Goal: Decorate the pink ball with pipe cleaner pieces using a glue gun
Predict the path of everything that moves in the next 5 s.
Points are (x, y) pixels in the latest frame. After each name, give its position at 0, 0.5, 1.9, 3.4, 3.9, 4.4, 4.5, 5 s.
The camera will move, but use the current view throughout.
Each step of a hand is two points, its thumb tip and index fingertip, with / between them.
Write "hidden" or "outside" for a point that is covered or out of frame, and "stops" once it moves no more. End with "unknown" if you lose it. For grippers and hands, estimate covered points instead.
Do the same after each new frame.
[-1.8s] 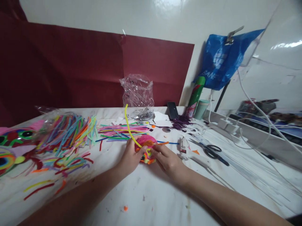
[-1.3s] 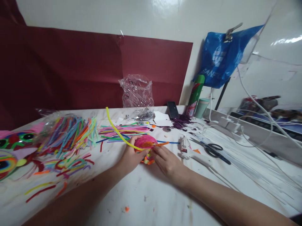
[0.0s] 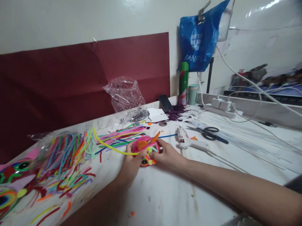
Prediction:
pink decorated ball with orange ears: (146, 151) (146, 152) (146, 151) (146, 150) (146, 150) (140, 148) (140, 148) (142, 150)
long yellow pipe cleaner: (112, 148) (109, 150) (126, 144) (121, 145) (118, 144) (115, 144) (114, 144) (116, 146)
left hand: (145, 148)/(137, 141) (147, 150)/(137, 142) (145, 150)/(140, 139) (145, 147)/(139, 139) (145, 148)/(139, 139) (134, 144)/(136, 139) (134, 145)/(137, 140) (136, 145)/(137, 140)
right hand: (151, 154)/(148, 143) (151, 149)/(148, 143) (154, 150)/(151, 144) (150, 153)/(150, 146) (150, 155)/(151, 147) (151, 146)/(148, 139) (152, 147)/(147, 141) (151, 150)/(146, 143)

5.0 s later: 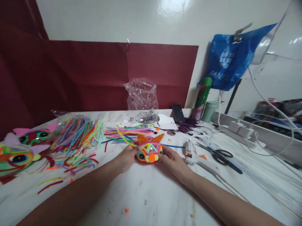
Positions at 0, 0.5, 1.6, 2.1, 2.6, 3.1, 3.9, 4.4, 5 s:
pink decorated ball with orange ears: (149, 151) (150, 151) (154, 154) (154, 154) (154, 154) (155, 153) (151, 155) (149, 156) (147, 154)
long yellow pipe cleaner: (126, 140) (127, 140) (127, 144) (123, 144) (136, 142) (133, 139) (129, 132) (129, 132) (130, 137)
left hand: (145, 145)/(145, 140) (148, 145)/(145, 141) (153, 150)/(147, 143) (148, 148)/(148, 144) (149, 148)/(146, 144) (150, 149)/(147, 144) (152, 151)/(146, 142) (155, 156)/(145, 142) (148, 148)/(143, 139)
right hand: (158, 154)/(154, 145) (159, 154)/(153, 147) (157, 156)/(156, 146) (157, 156)/(157, 148) (157, 155)/(158, 147) (158, 152)/(158, 146) (158, 150)/(155, 148) (157, 152)/(151, 151) (213, 153)/(210, 150)

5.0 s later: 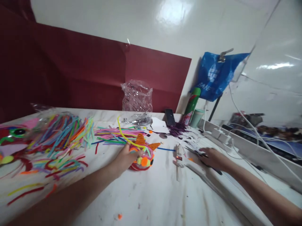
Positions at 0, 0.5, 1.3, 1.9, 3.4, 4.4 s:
pink decorated ball with orange ears: (142, 157) (142, 160) (142, 161) (143, 161) (146, 164) (147, 164)
long yellow pipe cleaner: (126, 139) (127, 139) (141, 132) (143, 130) (155, 130) (137, 136)
black-handled scissors: (200, 154) (202, 157) (175, 165) (170, 168) (166, 167) (165, 166)
left hand: (144, 150)/(138, 142) (146, 154)/(140, 144) (147, 161)/(142, 146) (149, 156)/(142, 149) (153, 164)/(149, 150) (152, 163)/(149, 153)
right hand: (200, 156)/(198, 154) (207, 162)/(202, 158) (179, 170)/(171, 162) (179, 172)/(167, 165) (169, 169)/(161, 165) (171, 166)/(164, 167)

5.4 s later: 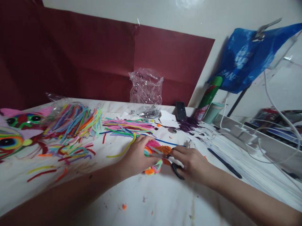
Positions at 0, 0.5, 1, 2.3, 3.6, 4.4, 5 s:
pink decorated ball with orange ears: (152, 157) (148, 154) (148, 155) (148, 159) (148, 159) (147, 160) (145, 158)
black-handled scissors: (172, 163) (194, 144) (204, 144) (213, 153) stops
left hand: (157, 157)/(156, 143) (155, 146)/(149, 137) (155, 151)/(150, 139) (153, 165)/(147, 140) (148, 159)/(146, 141) (150, 158)/(145, 143) (145, 152)/(141, 142)
right hand: (178, 163)/(170, 160) (191, 145)/(193, 145) (200, 146)/(202, 146) (160, 171)/(152, 160) (160, 172)/(152, 162) (160, 175)/(150, 164) (165, 170)/(156, 159)

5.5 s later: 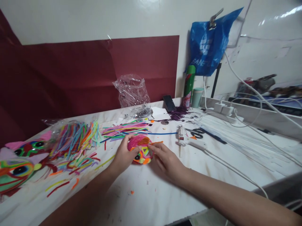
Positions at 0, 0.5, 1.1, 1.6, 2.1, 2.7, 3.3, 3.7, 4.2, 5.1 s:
pink decorated ball with orange ears: (140, 149) (139, 148) (138, 148) (138, 147) (140, 148) (140, 149) (137, 143) stops
white hot glue gun: (186, 139) (186, 139) (186, 139) (186, 139) (186, 139) (186, 139) (186, 139) (184, 136) (188, 136) (159, 167)
left hand: (140, 145)/(136, 138) (136, 142)/(133, 136) (134, 140)/(131, 136) (133, 140)/(131, 136) (138, 143)/(134, 137) (145, 152)/(135, 136) (141, 146)/(130, 132) stops
right hand: (155, 156)/(146, 147) (157, 155)/(148, 148) (157, 158)/(148, 152) (157, 157)/(149, 152) (157, 157)/(148, 147) (156, 156)/(149, 148) (198, 129)/(193, 129) (191, 144)/(188, 140) (189, 144)/(186, 142) (161, 168)/(160, 173)

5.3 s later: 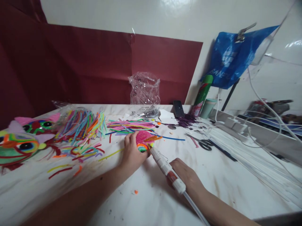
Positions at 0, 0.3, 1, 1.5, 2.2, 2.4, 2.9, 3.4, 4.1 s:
white hot glue gun: (168, 170) (168, 170) (168, 170) (167, 169) (177, 171) (183, 166) (165, 169) stops
right hand: (170, 171)/(168, 176) (167, 171)/(167, 176) (168, 172)/(170, 177) (169, 170)/(169, 176) (176, 173)/(171, 170) (182, 170)/(176, 167) (167, 170)/(165, 173) (166, 168)/(165, 171) (165, 169)/(163, 171)

